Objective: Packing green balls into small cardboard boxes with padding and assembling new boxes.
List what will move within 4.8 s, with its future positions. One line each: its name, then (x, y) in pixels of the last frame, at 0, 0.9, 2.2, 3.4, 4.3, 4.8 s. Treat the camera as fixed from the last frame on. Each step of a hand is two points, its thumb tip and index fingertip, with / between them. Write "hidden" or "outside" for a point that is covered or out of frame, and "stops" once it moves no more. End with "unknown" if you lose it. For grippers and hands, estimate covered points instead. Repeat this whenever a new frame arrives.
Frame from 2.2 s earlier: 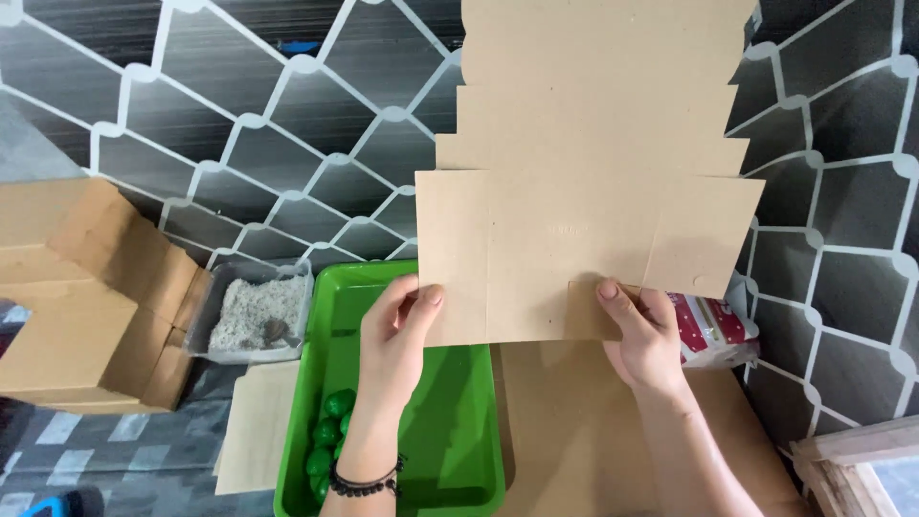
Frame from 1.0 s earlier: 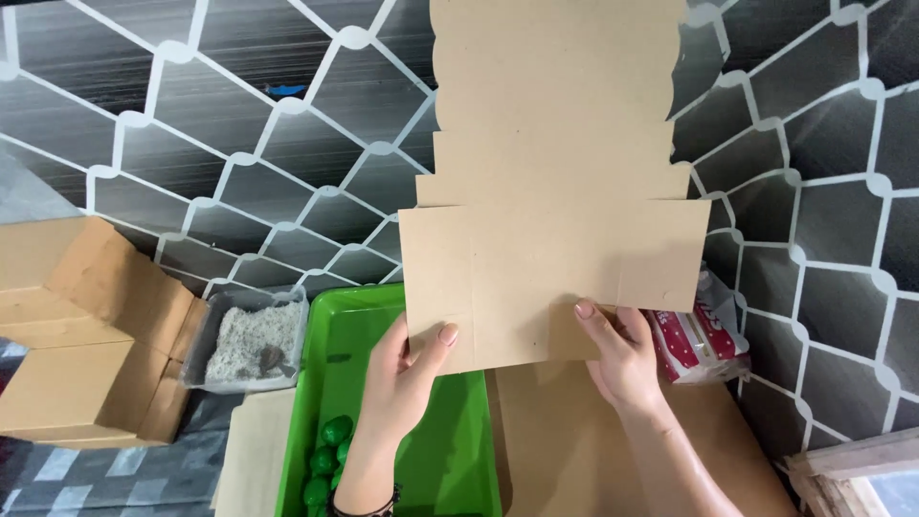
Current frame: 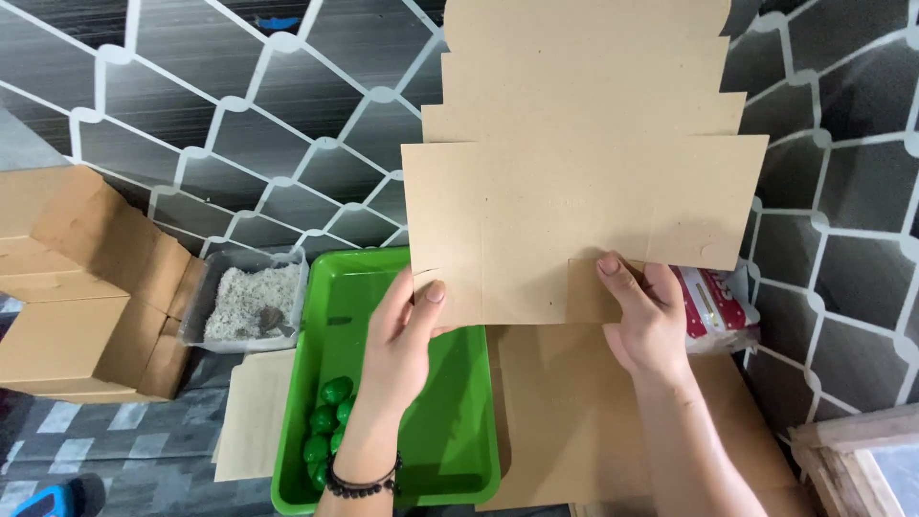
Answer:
scalloped brown cardboard box blank: (580, 126) (539, 153) stops
left hand: (445, 281)/(457, 257) (511, 336)/(502, 317) (466, 296)/(497, 325) (465, 288)/(473, 342) (474, 290)/(485, 353) (486, 294)/(481, 351)
right hand: (612, 264)/(613, 289) (587, 295)/(586, 289) (581, 295)/(584, 292) (576, 292)/(579, 288) (576, 280)/(579, 273) (578, 282)/(583, 269)

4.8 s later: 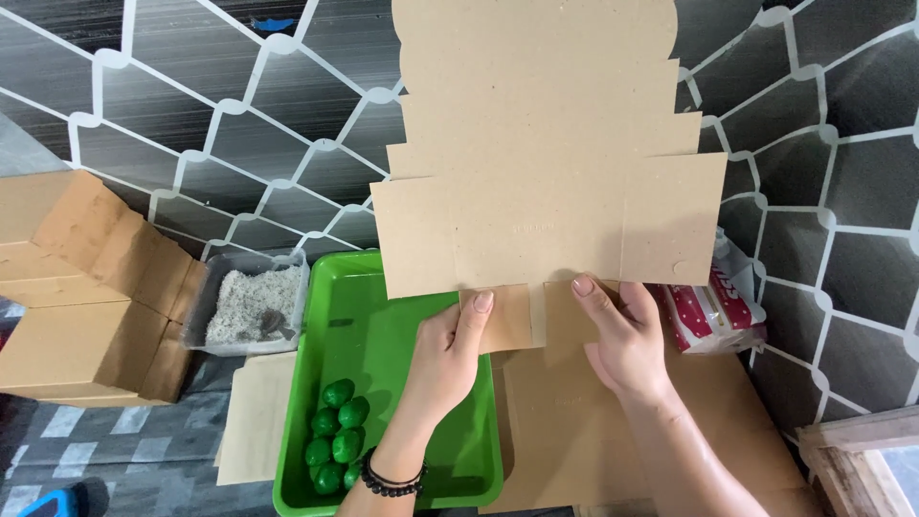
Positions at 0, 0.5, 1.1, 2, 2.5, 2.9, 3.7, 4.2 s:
scalloped brown cardboard box blank: (540, 151) (541, 150) (544, 150) (543, 151) (545, 153) (530, 162) (467, 183) (466, 210)
left hand: (486, 295)/(482, 353) (491, 308)/(497, 368) (511, 339)/(496, 384) (466, 299)/(459, 355) (461, 297)/(453, 360) (359, 285)/(415, 249) (421, 291)/(449, 316) (412, 281)/(425, 325)
right hand: (580, 281)/(585, 268) (583, 285)/(590, 273) (576, 279)/(581, 270) (582, 293)/(581, 294) (585, 297)/(586, 296) (591, 294)/(595, 294) (551, 324)/(546, 322) (544, 348)/(523, 321)

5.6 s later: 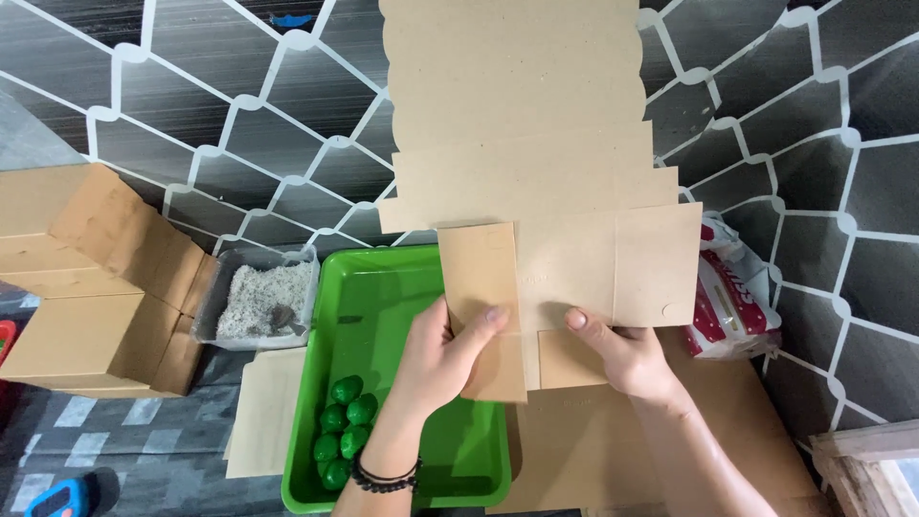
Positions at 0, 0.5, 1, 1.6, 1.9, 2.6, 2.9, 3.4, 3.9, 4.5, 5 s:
scalloped brown cardboard box blank: (526, 169) (502, 168) (501, 172) (462, 203) (474, 189) (452, 203) (452, 202) (491, 177) (514, 159) (514, 170) (523, 176)
left hand: (510, 309)/(492, 330) (471, 300)/(475, 329) (447, 298)/(455, 337) (486, 339)/(456, 382) (483, 327)/(455, 378) (415, 280)/(414, 333) (408, 287)/(424, 338) (469, 290)/(452, 350) (481, 298)/(475, 337) (463, 297)/(453, 338) (479, 303)/(464, 344)
right hand: (568, 314)/(565, 292) (592, 287)/(589, 256) (593, 300)/(585, 305) (589, 283)/(580, 282) (592, 285)/(583, 283) (573, 300)/(561, 292) (578, 301)/(569, 294) (603, 278)/(601, 267) (603, 282)/(608, 256) (669, 302)/(603, 291) (633, 341)/(602, 341)

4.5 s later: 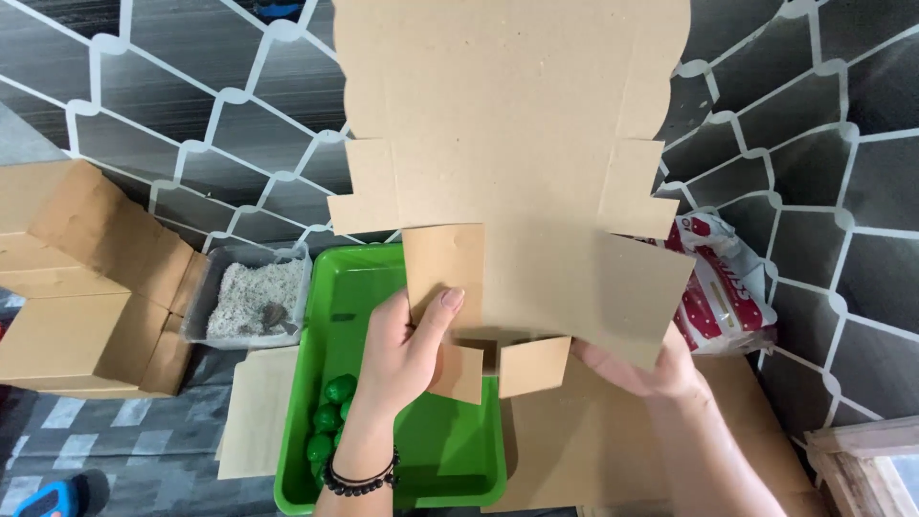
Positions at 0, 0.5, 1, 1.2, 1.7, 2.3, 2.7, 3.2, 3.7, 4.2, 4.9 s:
scalloped brown cardboard box blank: (507, 165) (516, 171) (560, 184) (520, 172) (517, 173) (488, 196) (484, 206) (498, 209) (489, 205) (453, 192) (444, 192)
left hand: (455, 295)/(445, 337) (472, 302)/(457, 344) (505, 318)/(461, 349) (491, 308)/(481, 338) (489, 315)/(479, 334) (483, 309)/(474, 306) (482, 301)/(479, 296) (493, 310)/(488, 305) (483, 305)/(478, 303) (472, 281)/(464, 273) (456, 296)/(443, 293)
right hand: (664, 298)/(597, 289) (628, 338)/(597, 338) (565, 324)/(546, 301) (602, 301)/(570, 319) (598, 290)/(558, 315) (543, 281)/(546, 313) (567, 280)/(563, 317) (560, 262)/(572, 313) (566, 263)/(571, 312) (550, 295)/(560, 343) (546, 327)/(571, 365)

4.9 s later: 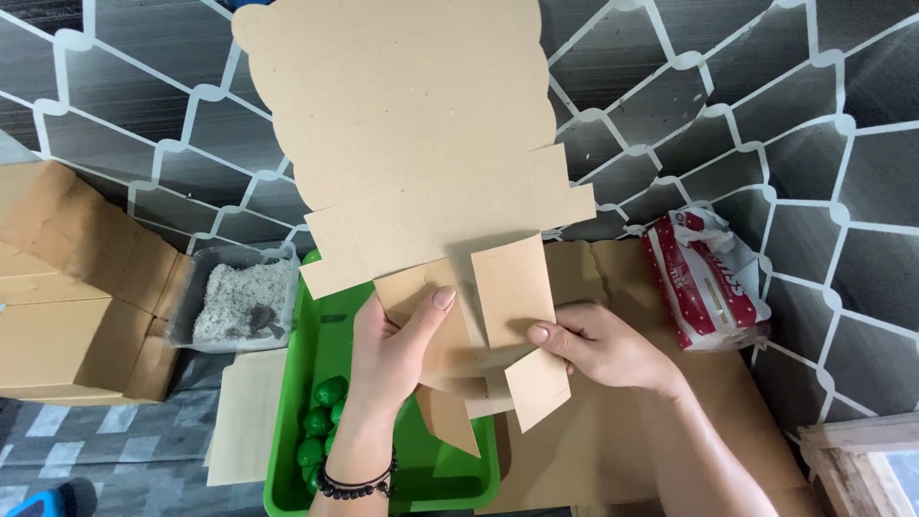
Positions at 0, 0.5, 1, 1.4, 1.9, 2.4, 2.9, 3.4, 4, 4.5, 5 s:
scalloped brown cardboard box blank: (434, 190) (447, 193) (481, 213) (490, 216) (498, 215) (495, 211) (495, 218) (457, 201) (433, 192) (412, 187) (451, 206)
left hand: (447, 297)/(434, 294) (451, 310)/(444, 311) (467, 313)/(424, 351) (472, 317)/(428, 348) (492, 317)/(466, 354) (501, 317)/(496, 330) (502, 318)/(453, 363) (468, 300)/(468, 317) (453, 296)/(419, 342) (437, 295)/(437, 273) (454, 319)/(447, 308)
right hand: (539, 328)/(565, 366) (536, 324)/(559, 359) (547, 312)/(585, 342) (565, 297)/(604, 330) (583, 286)/(611, 321) (590, 271)/(606, 311) (592, 272)/(606, 314) (567, 282)/(589, 323) (553, 307)/(595, 335) (545, 326)/(590, 348) (554, 313)/(578, 352)

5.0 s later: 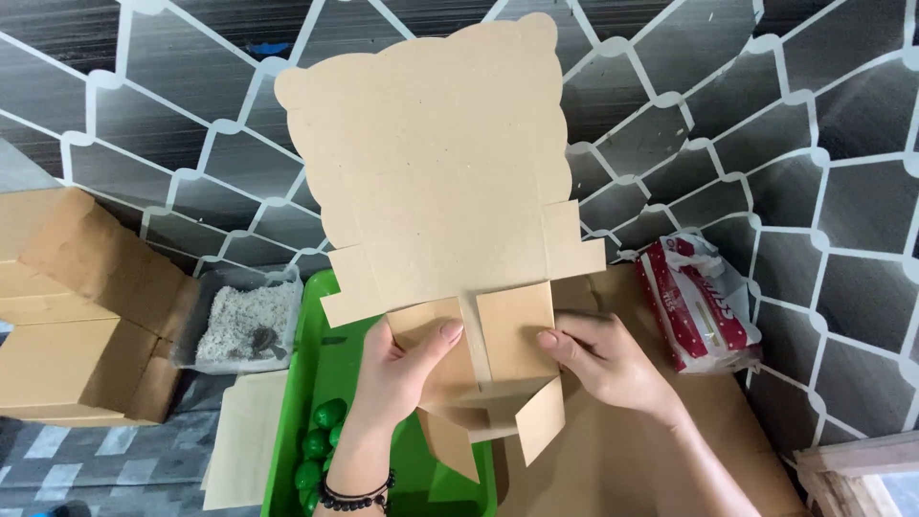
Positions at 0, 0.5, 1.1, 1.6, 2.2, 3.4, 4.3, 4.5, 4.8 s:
scalloped brown cardboard box blank: (451, 230) (493, 249) (439, 216) (500, 251) (513, 254) (502, 274) (501, 275) (497, 274) (493, 279)
left hand: (453, 338)/(447, 328) (471, 336)/(453, 358) (460, 312)/(445, 305) (484, 347)/(488, 358) (498, 343)/(447, 379) (423, 298)/(430, 330) (449, 322)/(427, 358) (449, 322)/(417, 363) (435, 308)/(420, 355)
right hand: (549, 333)/(573, 371) (570, 311)/(579, 358) (530, 345)/(571, 387) (554, 321)/(587, 355) (580, 301)/(588, 338) (563, 307)/(591, 350) (566, 303)/(570, 338) (567, 306)/(579, 343) (564, 311)/(557, 310)

